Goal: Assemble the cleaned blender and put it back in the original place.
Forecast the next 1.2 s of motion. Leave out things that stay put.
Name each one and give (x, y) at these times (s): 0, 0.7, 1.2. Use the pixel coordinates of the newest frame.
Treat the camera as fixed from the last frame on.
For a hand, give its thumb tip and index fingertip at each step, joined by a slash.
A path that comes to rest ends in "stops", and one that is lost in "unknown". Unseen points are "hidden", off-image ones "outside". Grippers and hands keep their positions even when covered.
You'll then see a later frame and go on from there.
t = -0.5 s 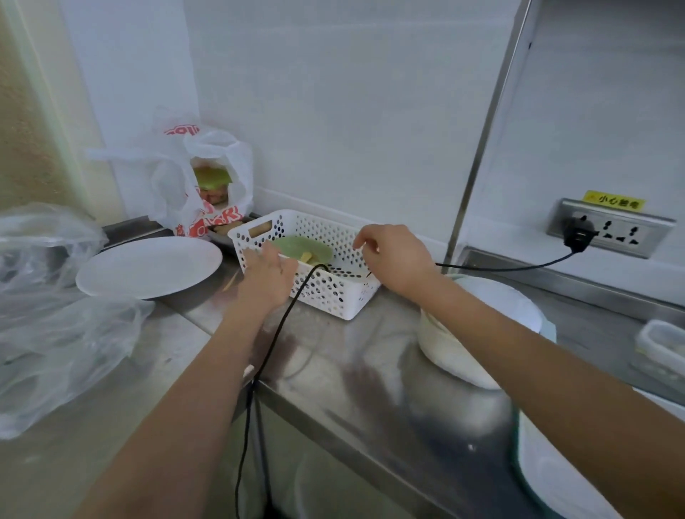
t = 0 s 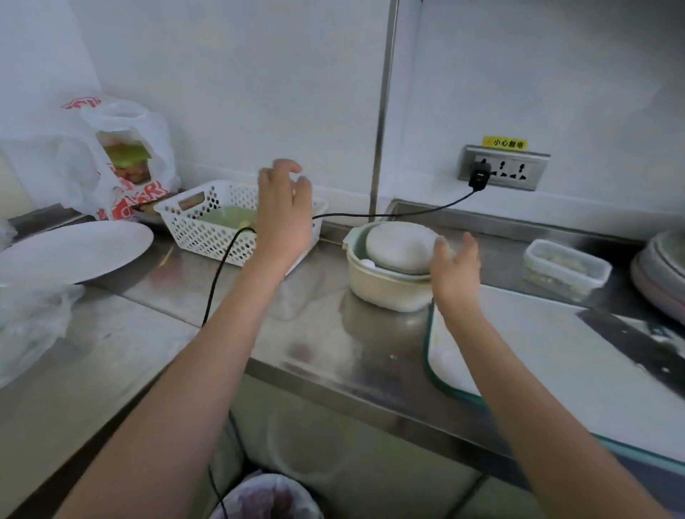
black-handled kitchen knife: (648, 351) (648, 351) outside
left hand: (295, 181)/(299, 175) (481, 320)/(480, 292) (437, 313)/(433, 295)
right hand: (439, 240)/(462, 233) (637, 349)/(649, 308) outside

